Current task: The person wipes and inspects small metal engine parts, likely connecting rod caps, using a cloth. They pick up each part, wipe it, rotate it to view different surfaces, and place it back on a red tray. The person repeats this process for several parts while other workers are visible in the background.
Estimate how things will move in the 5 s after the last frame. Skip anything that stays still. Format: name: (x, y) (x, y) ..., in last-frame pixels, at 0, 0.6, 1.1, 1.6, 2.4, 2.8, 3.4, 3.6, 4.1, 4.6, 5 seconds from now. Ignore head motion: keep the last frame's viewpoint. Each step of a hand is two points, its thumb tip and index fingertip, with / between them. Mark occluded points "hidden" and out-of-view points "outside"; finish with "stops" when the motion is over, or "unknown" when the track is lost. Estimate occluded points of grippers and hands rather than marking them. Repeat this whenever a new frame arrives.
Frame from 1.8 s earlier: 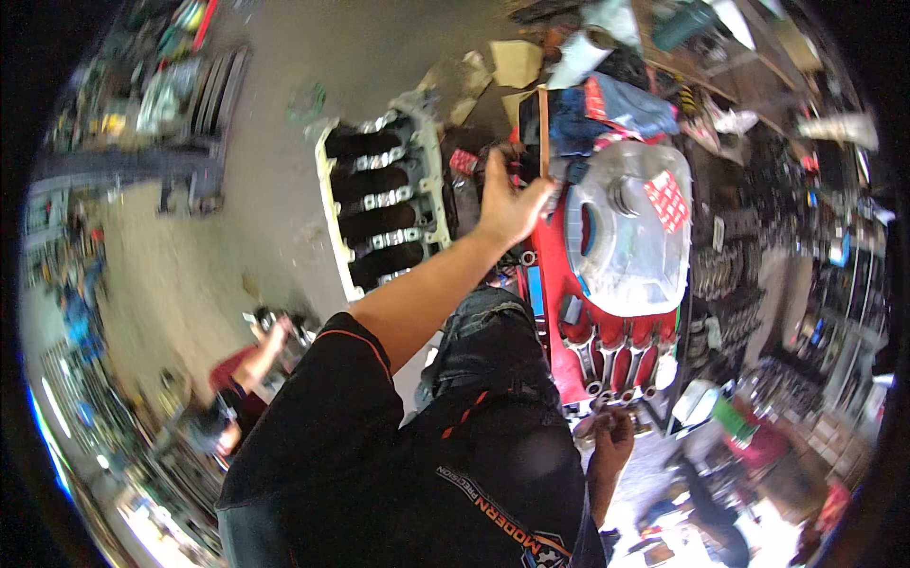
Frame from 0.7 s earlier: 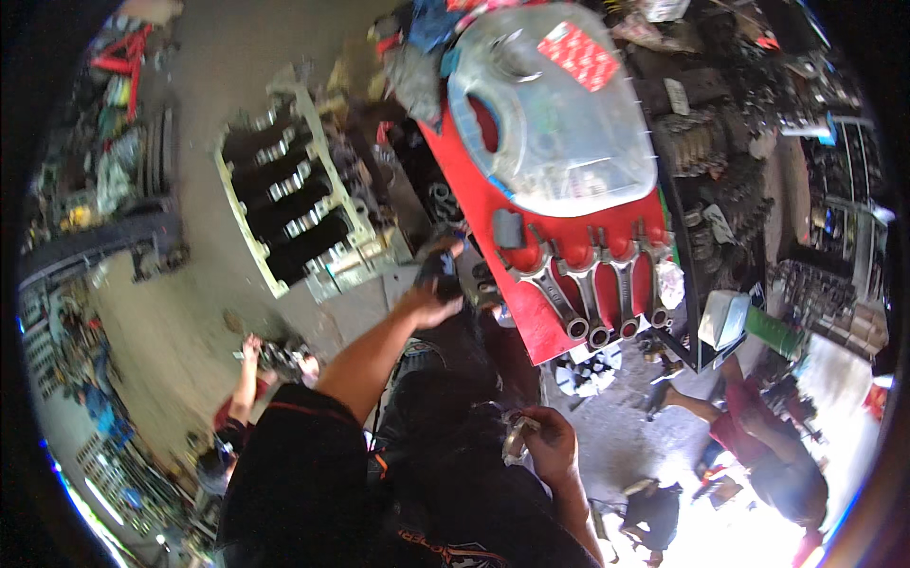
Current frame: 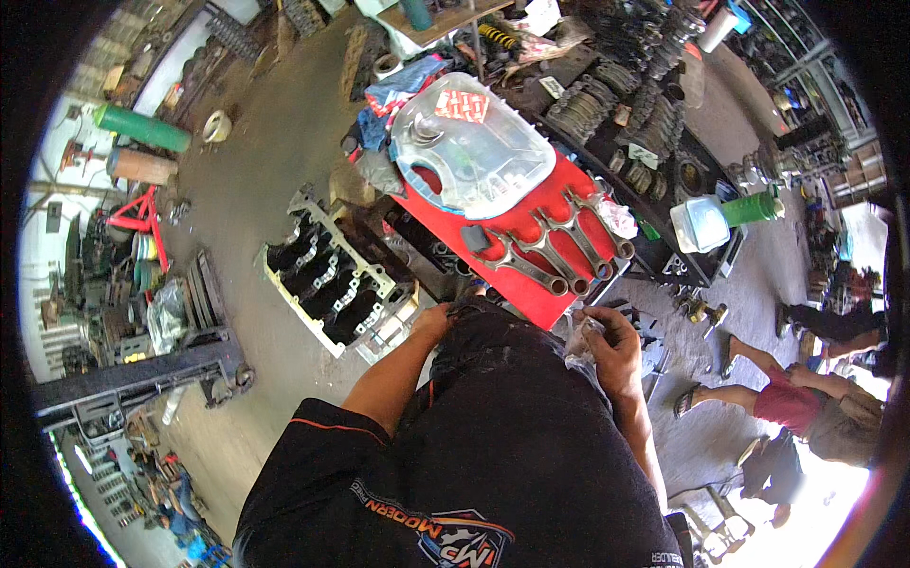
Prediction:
small clear plastic wrapper: (580, 345) (557, 349) (541, 335) (533, 338) (533, 352) (535, 347) (551, 352) (536, 332) (532, 259) (549, 238) (530, 245)
curved silver bearing shell: (577, 349) (570, 355) (566, 348) (565, 354) (567, 372) (567, 368) (553, 353) (540, 273) (458, 168) (463, 171) (464, 161)
left hand: (454, 317)/(449, 309) (521, 306)/(516, 290) (569, 315)/(574, 298) (559, 328)/(570, 315) (565, 347)/(574, 342) (566, 347)/(582, 334) (547, 347)/(577, 324) (524, 273)/(529, 244) (460, 164)/(461, 153) (468, 178)/(463, 160) (463, 251)/(463, 245)
right hand: (587, 330)/(583, 313) (586, 331)/(593, 319) (579, 326)/(584, 313) (585, 339)/(588, 324) (593, 356)/(595, 354) (593, 354)/(591, 354) (582, 320)/(572, 324) (558, 296)/(552, 302) (546, 230)/(549, 235) (569, 218)/(575, 223) (574, 263)/(582, 263)

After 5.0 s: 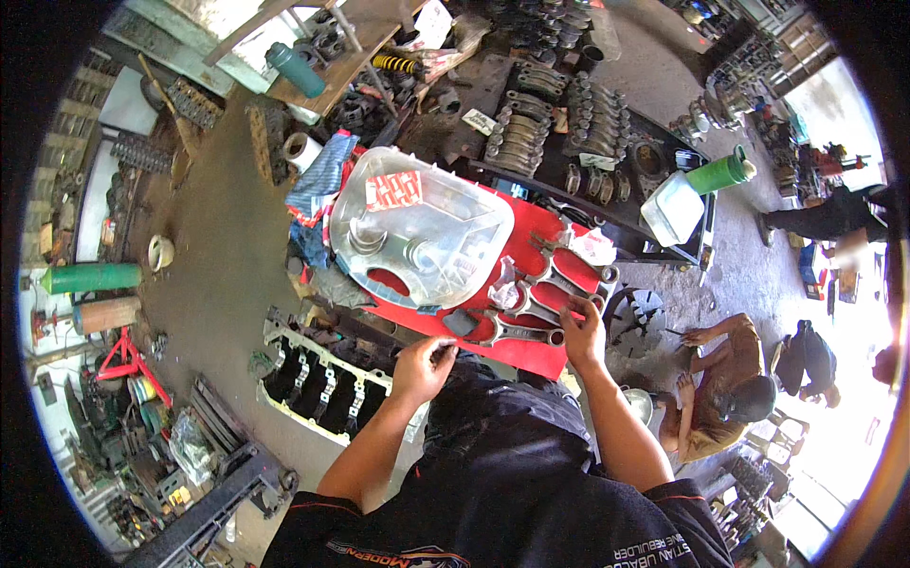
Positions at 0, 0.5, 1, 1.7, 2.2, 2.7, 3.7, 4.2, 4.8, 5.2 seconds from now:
metal connecting rod cap: (623, 187) (623, 187) (606, 184) (567, 229) (466, 179) (409, 190) (576, 283) (577, 304) (499, 359) (513, 417)
metal connecting rod cap: (607, 189) (607, 189) (591, 190) (549, 239) (446, 194) (392, 206) stops
pair of metal connecting rod caps: (584, 180) (584, 180) (571, 180) (470, 237) (319, 215) (295, 271) (405, 157) (410, 158) (397, 159) (388, 159)
left hand: (455, 347)/(452, 339) (555, 189)/(547, 180) (579, 180)/(571, 184) (485, 243)/(474, 241) (328, 211)/(328, 217) (302, 269)/(304, 272) (407, 164)/(393, 171) (400, 167)/(393, 155) (399, 172)/(391, 155) (405, 167)/(383, 136)
right hand: (563, 307)/(570, 300) (587, 220)/(618, 200) (582, 188)/(592, 201) (548, 250)/(546, 240) (449, 195)/(455, 196) (401, 200)/(412, 202) (619, 261)/(562, 258) (615, 282)/(542, 265) (529, 461)/(514, 281) (513, 520)/(544, 321)

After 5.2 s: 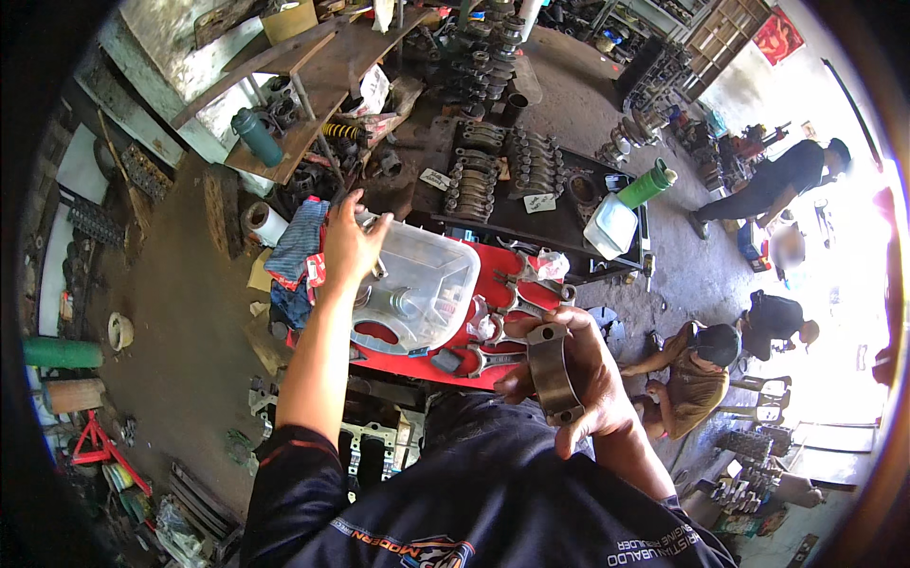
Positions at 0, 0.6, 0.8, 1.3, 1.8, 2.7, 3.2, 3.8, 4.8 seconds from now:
blue striped and red cloth: (296, 244) (296, 244) (296, 244) (296, 244) (296, 244) (305, 230) (357, 270) (623, 297) (664, 337)
metal connecting rod cap: (552, 373) (649, 409) (708, 413) (714, 378) (643, 337) (596, 392) (591, 371) (663, 390) (694, 388)
left hand: (386, 223)/(363, 197) (623, 323)/(618, 262) (739, 412)/(749, 345) (729, 460)/(721, 375) (505, 395)/(501, 401) (292, 262)/(288, 260) (325, 286)/(334, 260) (607, 282)/(598, 275) (655, 374)/(650, 341)
right hand: (575, 462)/(548, 309) (686, 473)/(619, 349) (723, 466)/(698, 354) (714, 444)/(707, 340) (676, 317)/(635, 325) (620, 406)/(582, 380) (587, 423)/(568, 340) (660, 439)/(638, 358) (676, 445)/(682, 346)

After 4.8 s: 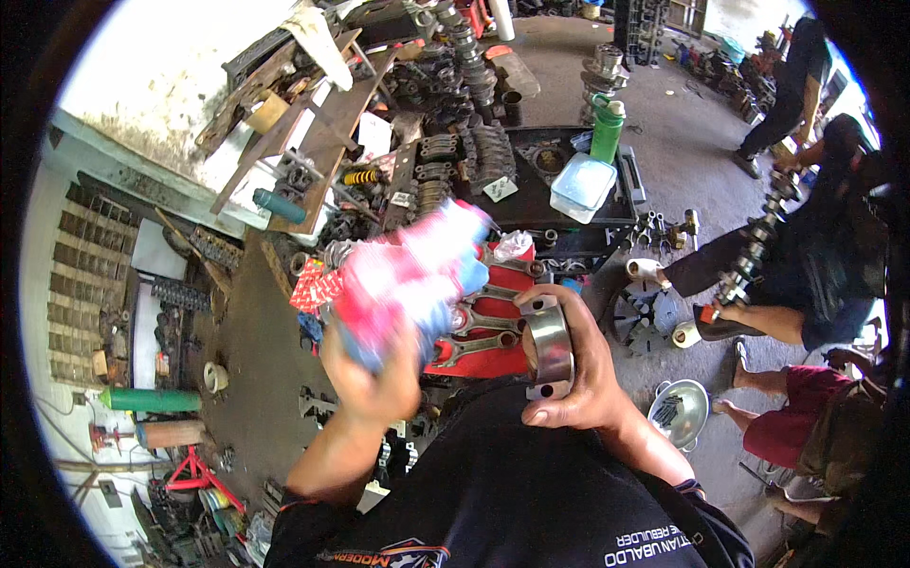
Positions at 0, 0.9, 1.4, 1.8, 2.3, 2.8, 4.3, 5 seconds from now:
blue striped and red cloth: (408, 281) (543, 357) (467, 439) (518, 363) (537, 438) stops
metal connecting rod cap: (549, 348) (515, 338) (494, 333) (561, 287) (502, 336) (492, 352) (502, 343) (501, 347)
curved silver bearing shell: (380, 305) (380, 305) (380, 305) (380, 305) (380, 305) (378, 296) (486, 356) (487, 360)
left hand: (420, 324)/(403, 288) (521, 419)/(547, 370) (441, 463)/(481, 385) (497, 404)/(483, 367) (380, 328)/(384, 322) (390, 291)/(391, 290) (480, 384)/(476, 365) (478, 388)/(476, 372)
right hand: (507, 426)/(526, 292) (519, 449)/(495, 303) (520, 473)/(471, 304) (624, 249)/(517, 262) (525, 279)/(477, 346) (547, 292)/(484, 328) (471, 403)/(488, 309) (472, 405)/(488, 314)

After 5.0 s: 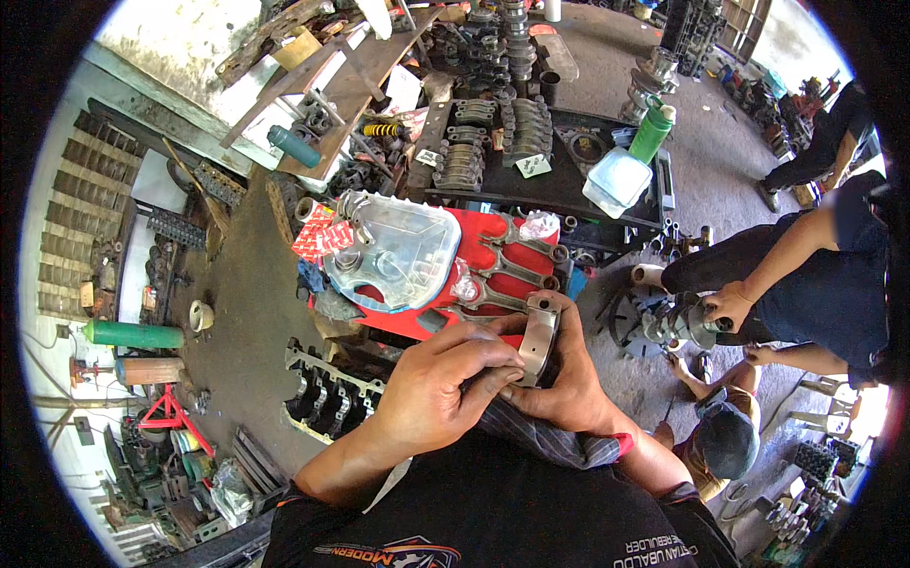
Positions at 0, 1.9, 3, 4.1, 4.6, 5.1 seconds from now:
blue striped and red cloth: (552, 437) (552, 437) (552, 437) (552, 437) (541, 425) (425, 287)
metal connecting rod cap: (539, 335) (526, 347) (520, 339) (504, 318) (536, 302) (490, 321)
curved silver bearing shell: (528, 348) (522, 354) (515, 348) (509, 327) (547, 307) (505, 326)
left hand: (511, 377)/(513, 359) (504, 376)/(518, 374) (496, 369)/(516, 353) (499, 348)/(521, 340) (504, 423)/(527, 385) (396, 301)/(395, 277)
right hand: (498, 393)/(529, 297) (513, 390)/(533, 300) (508, 382)/(532, 293) (508, 357)/(532, 274) (543, 326)/(557, 286) (491, 374)/(519, 298)

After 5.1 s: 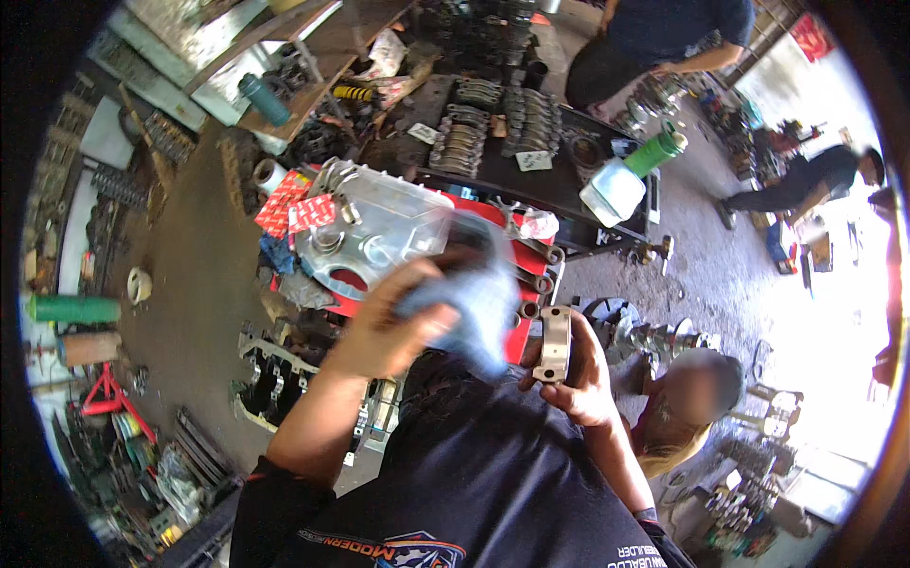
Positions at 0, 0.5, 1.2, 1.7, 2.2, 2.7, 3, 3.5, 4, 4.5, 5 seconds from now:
blue striped and red cloth: (469, 298) (441, 290) (312, 352) (305, 348) (300, 336) (450, 298) (617, 391) (634, 343) (628, 359) (633, 398) (588, 367)
metal connecting rod cap: (555, 345) (458, 340) hidden hidden hidden (412, 218) stops
metal connecting rod cap: (350, 212) (350, 212) (350, 212) (349, 210) (364, 185) (514, 295) (611, 323) (624, 380) (625, 401) (650, 387) (596, 375)
curved silver bearing shell: (555, 345) hidden hidden hidden hidden (412, 218) stops
left hand: (443, 316)/(439, 286) (453, 309)/(429, 273) (327, 360)/(313, 350) (320, 354)/(309, 345) (304, 343)/(300, 332) (372, 268)/(444, 243) (580, 378)/(579, 316) (603, 330)/(565, 304) (604, 367)/(585, 328) (557, 388)/(605, 340) (529, 386)/(567, 332)
right hand: (540, 393)/(551, 310) (465, 362)/(461, 317) (414, 236)/(420, 184) (366, 226)/(355, 190) (388, 199)/(390, 171) (490, 355)/(510, 235) (562, 400)/(586, 297) (592, 425)/(601, 319) (582, 437)/(592, 333) (610, 428)/(614, 326) (563, 408)/(561, 321)

